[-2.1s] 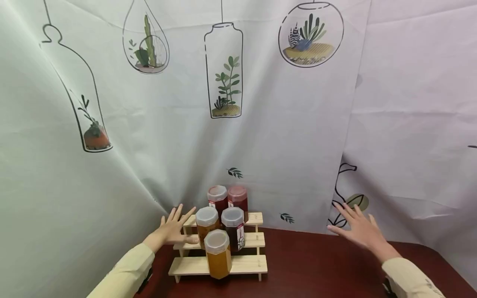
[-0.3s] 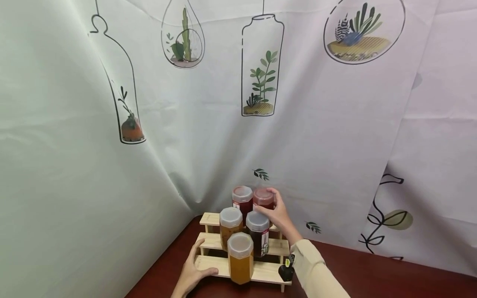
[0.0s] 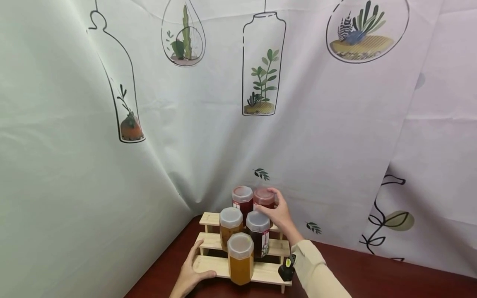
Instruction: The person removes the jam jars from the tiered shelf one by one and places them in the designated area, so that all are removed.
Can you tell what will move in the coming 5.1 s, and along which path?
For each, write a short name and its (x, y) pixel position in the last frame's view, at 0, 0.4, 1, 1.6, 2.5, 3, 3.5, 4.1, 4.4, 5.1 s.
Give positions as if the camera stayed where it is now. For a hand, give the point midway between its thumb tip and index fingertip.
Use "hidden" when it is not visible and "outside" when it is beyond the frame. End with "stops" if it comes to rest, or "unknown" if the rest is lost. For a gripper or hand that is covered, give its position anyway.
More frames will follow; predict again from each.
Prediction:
red jam jar with pinkish lid: (265, 201) (276, 205) (323, 221) (335, 240) stops
dark red jam jar with clear lid: (243, 200) (243, 200) (243, 200) (243, 200) (243, 200) (243, 200) (244, 198) (243, 199) (245, 198) (285, 202)
right hand: (259, 199) (272, 197) (323, 212) (335, 237) (327, 204) (277, 191) (240, 195) (240, 195) (242, 195) (284, 191)

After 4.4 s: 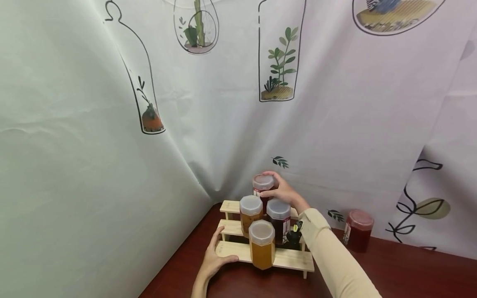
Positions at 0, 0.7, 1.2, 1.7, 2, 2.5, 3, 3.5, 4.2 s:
dark red jam jar with clear lid: (263, 188) (305, 192) (351, 194) (389, 204) (405, 218) (405, 241) stops
right hand: (260, 184) (304, 181) (352, 182) (391, 191) (408, 205) (409, 234) (407, 228) (392, 206) (303, 211)

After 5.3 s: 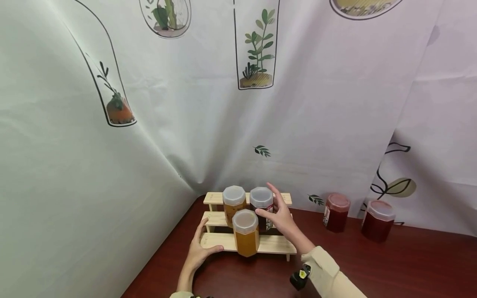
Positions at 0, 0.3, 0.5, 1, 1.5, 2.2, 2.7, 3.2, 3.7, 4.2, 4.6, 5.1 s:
dark purple jam jar: (262, 208) (262, 208) (263, 208) (275, 211) (300, 212) (339, 228) stops
right hand: (260, 198) (259, 199) (261, 199) (274, 201) (301, 204) (342, 220) (341, 220) (342, 210) (316, 194) (271, 193) (246, 193) (232, 196)

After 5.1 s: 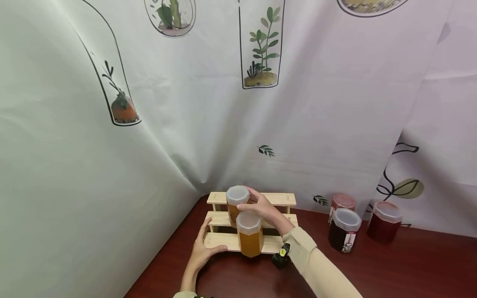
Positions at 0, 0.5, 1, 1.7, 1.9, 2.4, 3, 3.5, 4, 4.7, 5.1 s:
amber chunky jam jar: (238, 204) (237, 204) (239, 204) (248, 190) (265, 181) (317, 178) (390, 200) (404, 233) (400, 243) (401, 243) (405, 241)
right hand: (236, 196) (236, 198) (237, 196) (249, 180) (266, 170) (318, 167) (396, 191) (410, 222) (403, 235) (408, 230) (410, 217)

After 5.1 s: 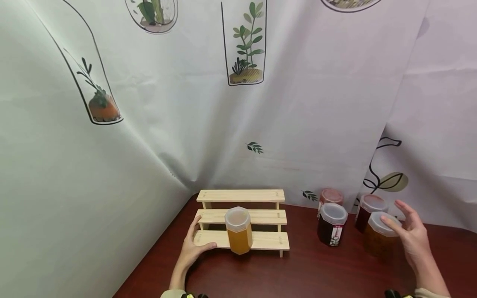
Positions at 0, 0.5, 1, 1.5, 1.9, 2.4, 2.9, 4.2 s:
golden yellow jam jar: (239, 230) (239, 230) (239, 230) (239, 230) (239, 230) (239, 229) (241, 228) (370, 218)
right hand: (393, 210) (355, 202) (285, 211) (242, 221) (236, 223) (233, 226) (234, 225) (371, 215)

